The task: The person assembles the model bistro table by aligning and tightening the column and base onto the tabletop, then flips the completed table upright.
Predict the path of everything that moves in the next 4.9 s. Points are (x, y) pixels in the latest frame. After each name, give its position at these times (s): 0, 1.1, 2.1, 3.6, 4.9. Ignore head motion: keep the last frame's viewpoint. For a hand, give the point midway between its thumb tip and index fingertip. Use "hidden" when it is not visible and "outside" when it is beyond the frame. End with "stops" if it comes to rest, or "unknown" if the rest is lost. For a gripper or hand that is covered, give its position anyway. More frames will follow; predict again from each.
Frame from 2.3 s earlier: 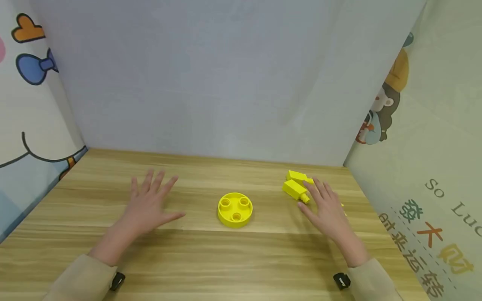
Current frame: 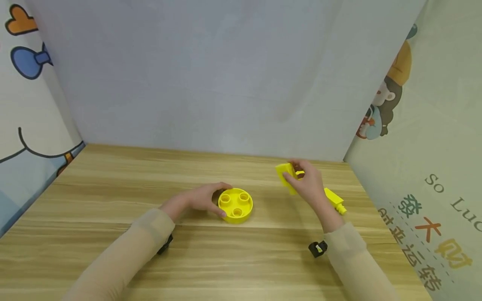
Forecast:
yellow square table leg: (288, 178) (250, 202) (248, 207) (239, 203) (249, 205)
right hand: (280, 166) (249, 194) (244, 201) (235, 192) (250, 194)

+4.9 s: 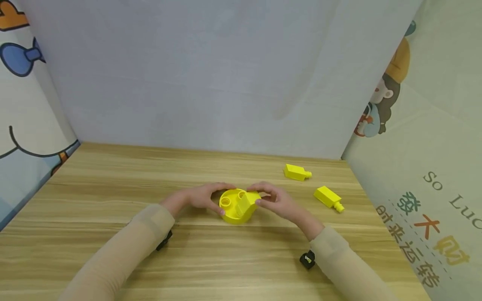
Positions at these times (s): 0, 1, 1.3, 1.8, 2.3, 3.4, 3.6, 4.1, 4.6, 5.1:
yellow square table leg: (247, 204) (246, 208) (243, 208) (241, 204) (237, 205) (246, 201) (244, 202) (243, 202) (246, 206) (244, 208)
right hand: (247, 193) (245, 199) (238, 201) (234, 200) (231, 193) (238, 193) (238, 192) (240, 191) (237, 204) (237, 204)

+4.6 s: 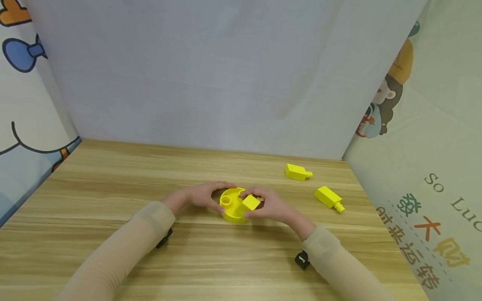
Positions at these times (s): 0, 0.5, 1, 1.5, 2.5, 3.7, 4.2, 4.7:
yellow square table leg: (248, 206) (246, 207) (245, 207) (245, 208) (245, 208) (246, 207) (244, 208) (238, 207)
yellow square table leg: (329, 199) (329, 199) (329, 199) (329, 199) (329, 199) (327, 197) (326, 195) (318, 186)
right hand: (239, 203) (239, 203) (243, 200) (238, 207) (254, 193) (313, 184) (312, 185) (302, 175)

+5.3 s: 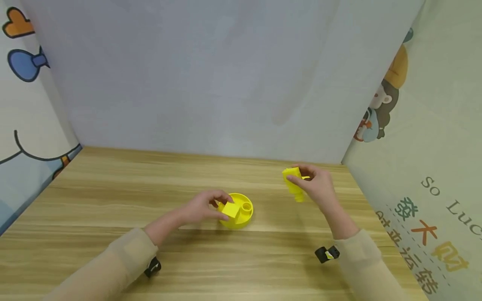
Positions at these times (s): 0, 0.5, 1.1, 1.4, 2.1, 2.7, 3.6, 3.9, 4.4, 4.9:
yellow square table leg: (231, 212) (228, 208) (228, 205) (227, 203) (227, 202) (224, 196) (224, 195) (224, 195) (226, 200) (227, 200)
yellow square table leg: (294, 184) (272, 185) (254, 199) (253, 201) (254, 202) (248, 194) (247, 193) (246, 194) (249, 197) (254, 196)
left hand: (230, 207) (226, 201) (225, 195) (224, 196) (225, 195) (223, 188) (221, 187) (221, 188) (224, 192) (225, 192)
right hand: (283, 170) (266, 177) (251, 192) (249, 195) (252, 199) (243, 189) (240, 184) (241, 188) (242, 190) (247, 188)

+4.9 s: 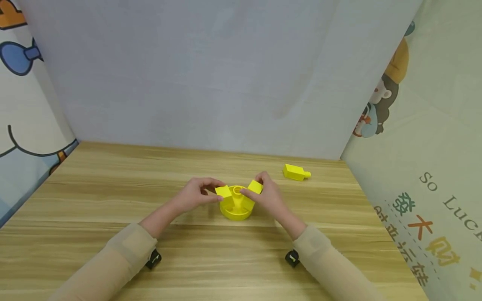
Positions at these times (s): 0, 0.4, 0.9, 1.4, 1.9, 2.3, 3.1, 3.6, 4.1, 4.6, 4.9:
yellow square table leg: (252, 193) (254, 197) (255, 199) (259, 205) (258, 207) (252, 203) (249, 203) (248, 202) (246, 197) stops
right hand: (245, 185) (253, 185) (251, 189) (251, 201) (254, 199) (249, 198) (245, 196) (243, 195) (241, 190) (241, 186) (241, 186)

